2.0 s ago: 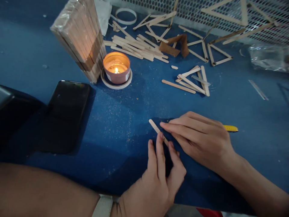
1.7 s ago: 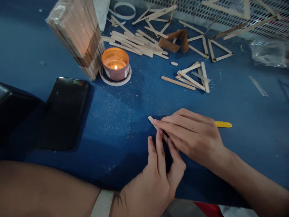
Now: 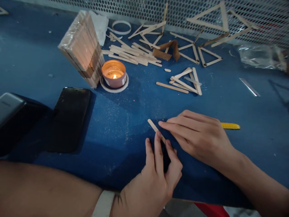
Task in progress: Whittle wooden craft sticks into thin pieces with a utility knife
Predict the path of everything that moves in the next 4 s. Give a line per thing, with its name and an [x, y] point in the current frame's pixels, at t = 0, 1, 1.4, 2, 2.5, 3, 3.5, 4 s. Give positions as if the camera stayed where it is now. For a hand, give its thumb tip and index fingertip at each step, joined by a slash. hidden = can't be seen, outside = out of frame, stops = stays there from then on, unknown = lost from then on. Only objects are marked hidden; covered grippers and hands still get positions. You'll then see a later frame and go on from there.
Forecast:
yellow utility knife: [228, 126] [222, 123] [222, 124] [221, 124] [221, 125] [219, 124] [222, 125] [219, 123]

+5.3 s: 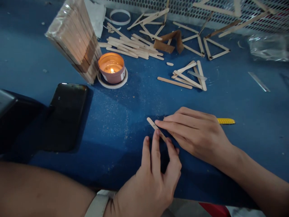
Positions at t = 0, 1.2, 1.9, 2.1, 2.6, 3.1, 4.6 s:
yellow utility knife: [224, 121] [221, 123] [226, 125] [227, 125] [225, 125] [227, 127] [222, 125]
left hand: [172, 171]/[179, 147] [168, 163]/[177, 147] [170, 162]/[177, 146] [170, 165]/[176, 147] [170, 163]/[176, 145] stops

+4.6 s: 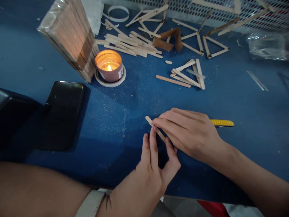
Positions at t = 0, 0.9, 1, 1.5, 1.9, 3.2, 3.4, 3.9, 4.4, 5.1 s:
yellow utility knife: [219, 123] [221, 123] [219, 123] [223, 122] [220, 123] [229, 123] [223, 123] [222, 121] [220, 121] [228, 122]
left hand: [166, 160]/[173, 144] [167, 159]/[175, 143] [165, 159]/[175, 143] [166, 159]/[175, 144] [165, 158]/[174, 143] [166, 168]/[176, 147] [169, 166]/[174, 146] [165, 162]/[175, 145] [167, 161]/[176, 144] [165, 158]/[176, 144]
right hand: [161, 123]/[152, 121] [163, 123]/[154, 122] [162, 124]/[154, 122] [163, 123]/[155, 123] [162, 124]/[153, 123] [163, 124]/[156, 124] [165, 123]/[155, 123] [164, 123]/[154, 122] [163, 124]/[155, 121] [165, 122]/[158, 123]

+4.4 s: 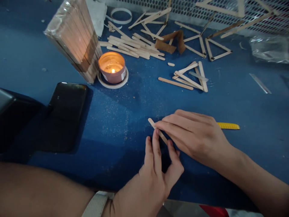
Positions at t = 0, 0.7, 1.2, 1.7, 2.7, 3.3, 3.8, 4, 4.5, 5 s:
yellow utility knife: [225, 126] [233, 127] [229, 128] [230, 128] [230, 128] [230, 129] [230, 127] [231, 129] stops

